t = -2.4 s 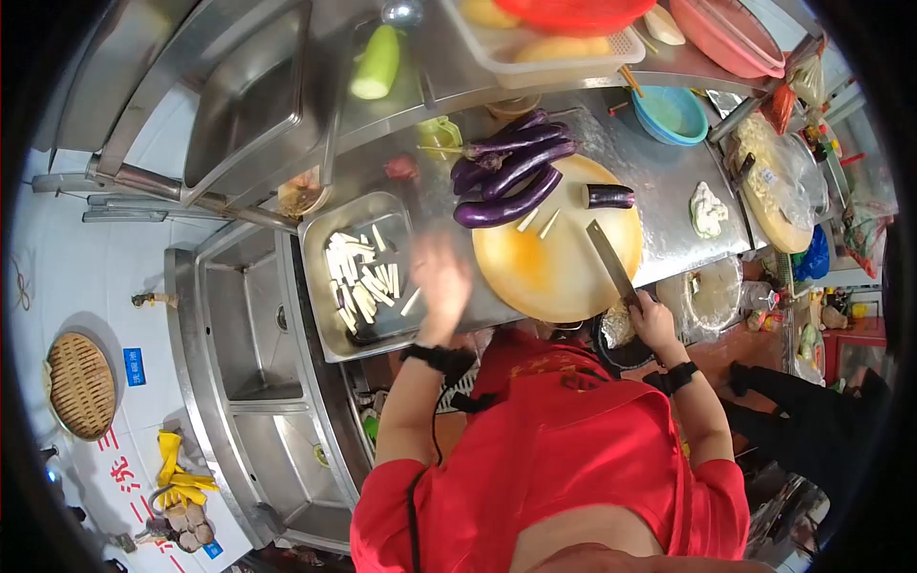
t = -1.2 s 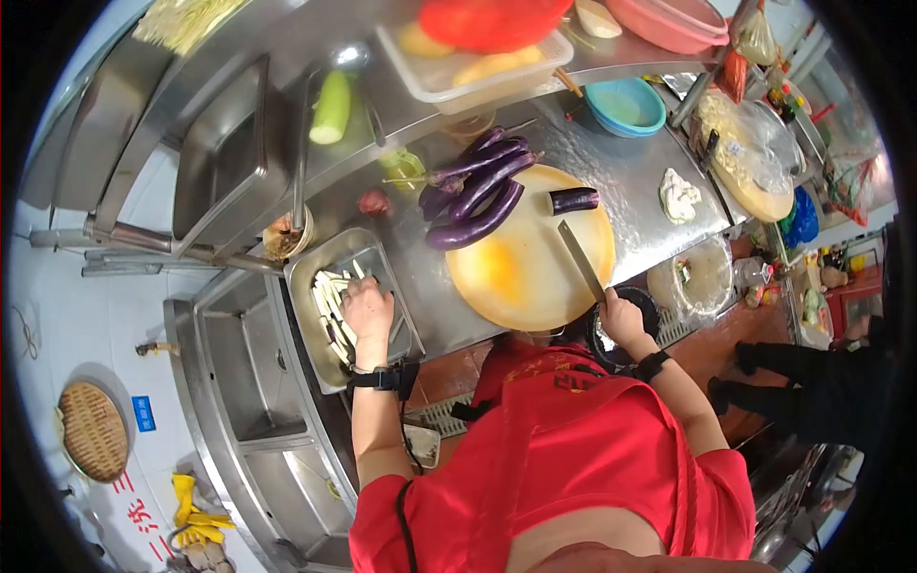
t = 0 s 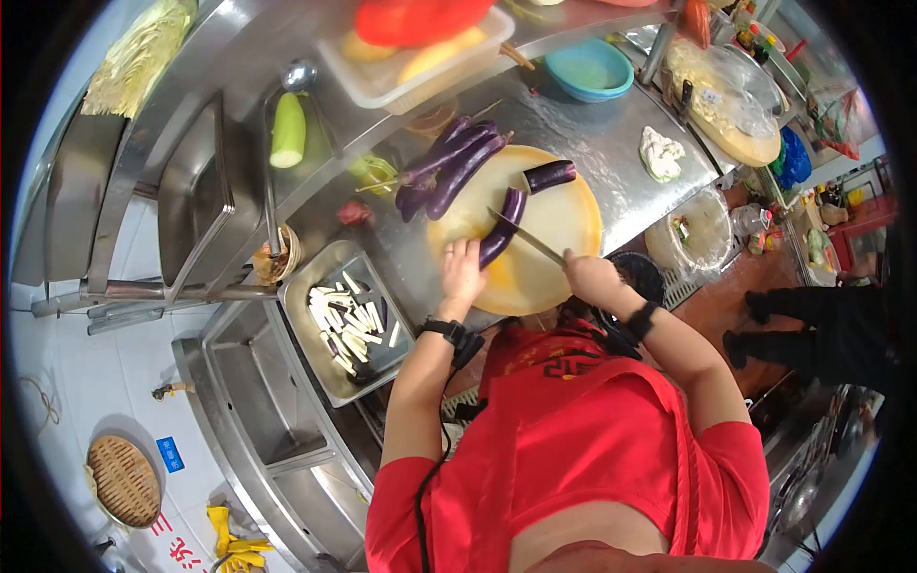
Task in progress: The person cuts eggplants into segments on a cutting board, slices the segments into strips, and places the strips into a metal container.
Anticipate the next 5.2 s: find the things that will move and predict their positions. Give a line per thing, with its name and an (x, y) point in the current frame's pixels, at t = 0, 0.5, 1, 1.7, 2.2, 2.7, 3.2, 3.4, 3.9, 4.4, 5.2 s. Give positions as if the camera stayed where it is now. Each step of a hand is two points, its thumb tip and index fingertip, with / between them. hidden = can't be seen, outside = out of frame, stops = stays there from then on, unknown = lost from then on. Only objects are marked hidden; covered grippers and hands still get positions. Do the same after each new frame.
steel cleaver: (527, 238) (516, 238) (534, 246) (526, 250) (519, 257) (500, 253) (509, 259) (519, 261) (543, 235) (529, 252) (523, 254)
long purple eggplant: (500, 233) (489, 261) (513, 255) (506, 269) (508, 268) (503, 266) (507, 271) (514, 271) (496, 270) (520, 265) (515, 267)
left hand: (481, 268)/(477, 239) (499, 266)/(471, 225) (510, 262)/(480, 241) (502, 285)/(496, 268) (502, 281)/(498, 264) (502, 279)/(497, 263) (503, 278)/(495, 264) (508, 278)/(503, 263) (501, 248)/(477, 225) (503, 264)/(496, 255) (500, 268)/(490, 257)
right hand: (568, 272)/(571, 262) (550, 256)/(549, 246) (574, 274)/(573, 266) (568, 279)/(575, 272) (564, 287)/(574, 280) (542, 285)/(545, 275) (551, 293)/(552, 282) (562, 290)/(564, 281) (581, 262)/(587, 256) (570, 278)/(575, 273) (572, 290)/(570, 281)

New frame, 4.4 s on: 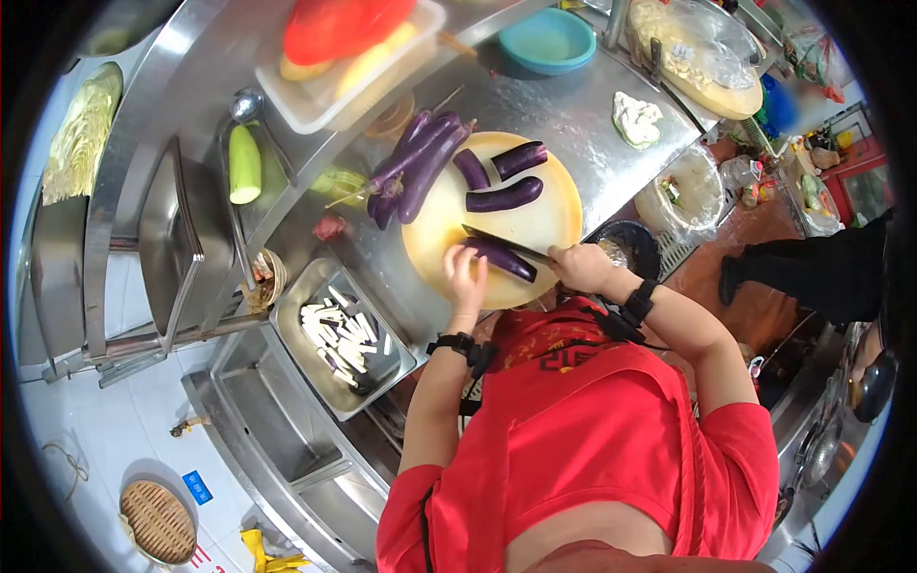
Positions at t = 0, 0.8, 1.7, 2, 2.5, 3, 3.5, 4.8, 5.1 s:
steel cleaver: (506, 244) (499, 248) (494, 248) (506, 248) (490, 250) (466, 246) (480, 247) (489, 255) (486, 251)
left hand: (482, 259)/(474, 250) (481, 263)/(468, 253) (481, 264)/(464, 252) (478, 263)/(465, 253) (479, 262)/(465, 253) (486, 264)/(464, 252) (485, 266)/(462, 253) (478, 278)/(469, 271) (478, 279)/(471, 271)
right hand: (552, 266)/(558, 259) (555, 278)/(553, 268) (542, 280)/(546, 267) (559, 278)/(562, 265) (545, 275)/(550, 264) (514, 270)/(518, 259) (527, 281)/(529, 269) (533, 272)/(537, 267) (531, 268)/(538, 261)

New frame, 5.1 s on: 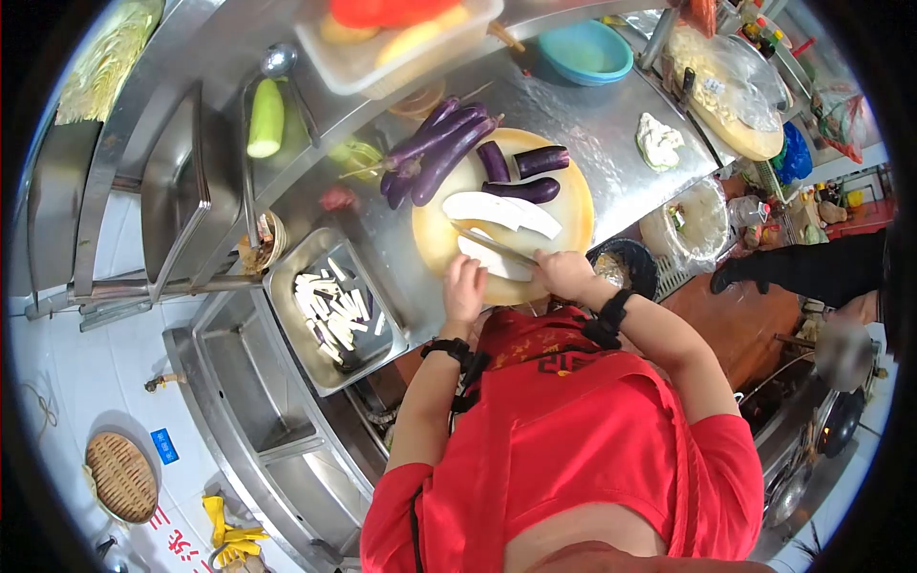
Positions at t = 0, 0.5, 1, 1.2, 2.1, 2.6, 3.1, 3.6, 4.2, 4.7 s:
steel cleaver: (496, 245) (497, 248) (490, 251) (485, 259) (512, 286) (510, 259) (523, 225) (521, 223) (521, 226) (502, 239)
white eggplant slab: (530, 216) (530, 216) (530, 216) (530, 216) (553, 218) (513, 232) (471, 248) (452, 242) (504, 284) hidden
eggplant slab with purple skin: (480, 208) (480, 208) (480, 208) (480, 208) (503, 213) (496, 202) (502, 280) (484, 268) (496, 254) (496, 253)
bunch of eggplant strips: hidden (509, 248) (509, 248) (509, 248) (509, 248) (504, 249) (530, 211) (520, 218) stops
left hand: (483, 271)/(477, 263) (484, 272)/(477, 266) (481, 273)/(477, 269) (480, 273)/(474, 270) (505, 213)/(524, 196) (483, 210)/(487, 191) (487, 287)/(499, 269) (492, 285)/(492, 254) (494, 267)/(475, 226) (497, 274)/(490, 253)
right hand: (537, 268)/(545, 263) (540, 274)/(550, 268) (535, 277)/(546, 271) (527, 283)/(538, 275) (545, 300)/(549, 293) (554, 283)/(555, 275) (559, 258)/(567, 254) (560, 256)/(567, 254) (557, 260)/(565, 255) (546, 273)/(553, 266)

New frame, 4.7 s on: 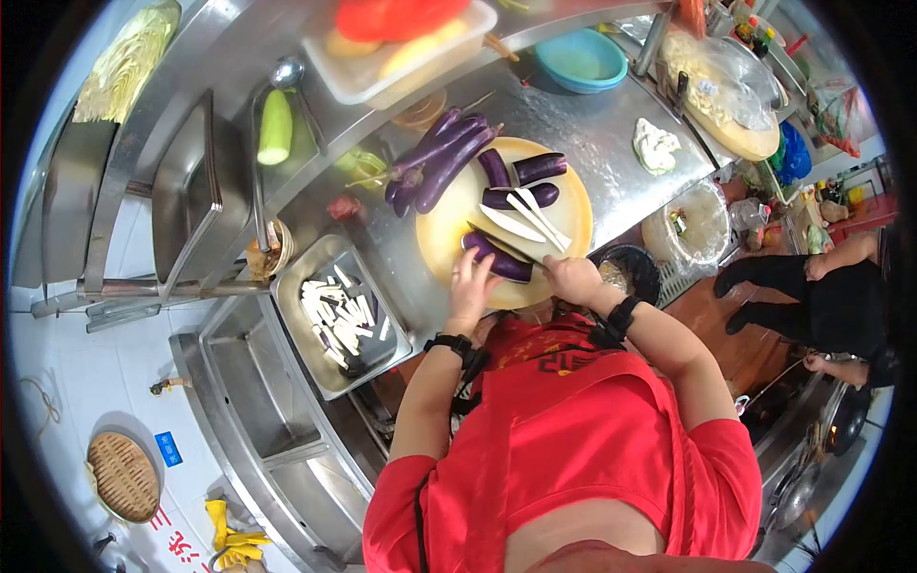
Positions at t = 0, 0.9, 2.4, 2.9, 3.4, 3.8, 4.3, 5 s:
steel cleaver: (503, 244) (487, 240) (492, 244) (486, 253) (478, 246) (484, 248) (513, 222) (587, 206)
bunch of eggplant strips: (527, 219) (527, 219) (527, 219) (527, 219) (527, 219) (527, 219) (496, 243) (516, 247)
left hand: (498, 278)/(492, 257) (496, 271)/(494, 261) (495, 267)/(488, 259) (472, 271)/(464, 266) (474, 278)/(467, 274) (488, 277)/(483, 265) (444, 235)/(445, 222) (484, 267)/(530, 225)
right hand: (546, 276)/(553, 269) (523, 269)/(533, 261) (527, 274)/(538, 265) (522, 281)/(534, 273) (525, 278)/(536, 271) (525, 276)/(534, 268) (563, 267)/(569, 251) (613, 271)/(620, 257)

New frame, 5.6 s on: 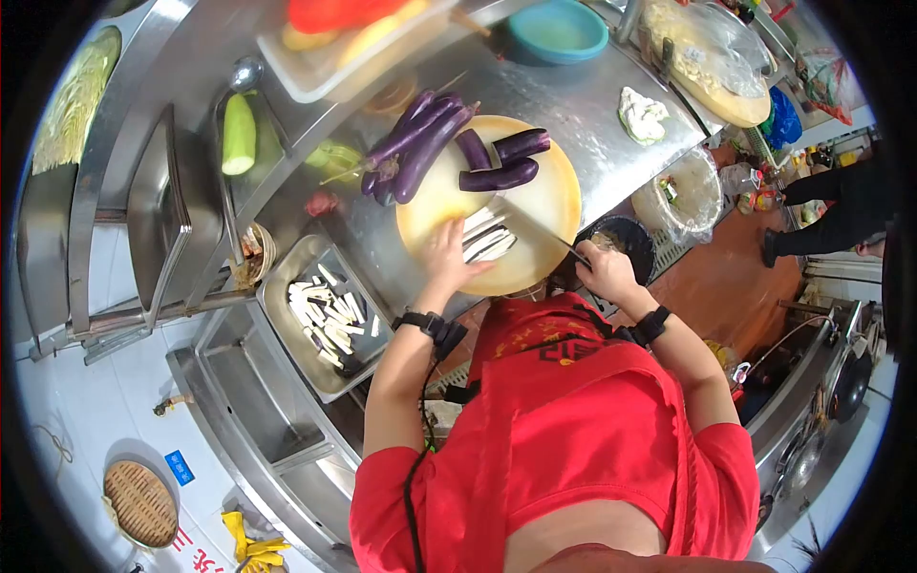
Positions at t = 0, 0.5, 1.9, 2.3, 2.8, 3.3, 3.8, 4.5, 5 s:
steel cleaver: (536, 223) (518, 212) (532, 213) (559, 209) (545, 256) (506, 250) (352, 286) (559, 213) (558, 211)
bunch of eggplant strips: (486, 236) (492, 235) (488, 232) (501, 226) (508, 225) (474, 210) (338, 316) stops
pair of short eggplant strips: hidden hidden hidden hidden hidden hidden (420, 215) (447, 193) hidden
left hand: (484, 259)/(461, 219) (454, 234)/(450, 228) (494, 274)/(471, 221) (512, 256)/(486, 217) (527, 253)/(494, 215) (494, 234)/(454, 214) (335, 320)/(307, 325) (460, 206)/(443, 201) (336, 304)/(311, 297)
right hand: (581, 264)/(582, 251) (562, 254)/(564, 243) (566, 264)/(565, 259) (580, 257)/(579, 259) (561, 282)/(558, 277) (522, 279)/(519, 270) (393, 301)/(395, 289) (598, 257)/(602, 249) (594, 258)/(599, 252)

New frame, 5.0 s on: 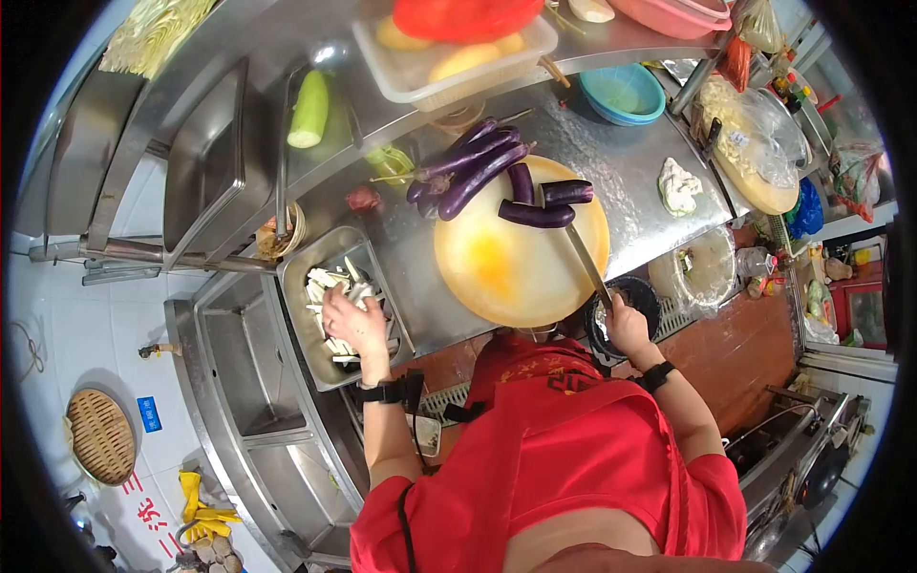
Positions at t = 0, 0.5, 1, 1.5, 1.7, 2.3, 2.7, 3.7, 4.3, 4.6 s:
steel cleaver: (586, 261) (586, 260) (584, 260) (535, 273) (534, 274) (511, 258) (521, 270) (545, 268) (540, 274) (536, 276)
short eggplant segment: (520, 183) (521, 178) (510, 227) (514, 270) (514, 273) (509, 269) (509, 274) (497, 257) (517, 270) (517, 271)
left hand: (361, 298)/(339, 286) (525, 209)/(534, 179) (524, 240)/(499, 210) (512, 280)/(498, 267) (513, 281)/(498, 266) (509, 278)/(494, 265) (508, 282)/(495, 266) (509, 267)/(496, 239) (513, 276)/(501, 261) (513, 276)/(501, 262)
right hand: (609, 311)/(615, 306) (608, 312)/(613, 308) (607, 311)/(613, 305) (579, 313)/(584, 304) (580, 314)/(584, 303) (553, 295)/(556, 285) (563, 312)/(562, 298) (578, 314)/(578, 302) (578, 316)/(583, 307) (578, 317)/(583, 308)

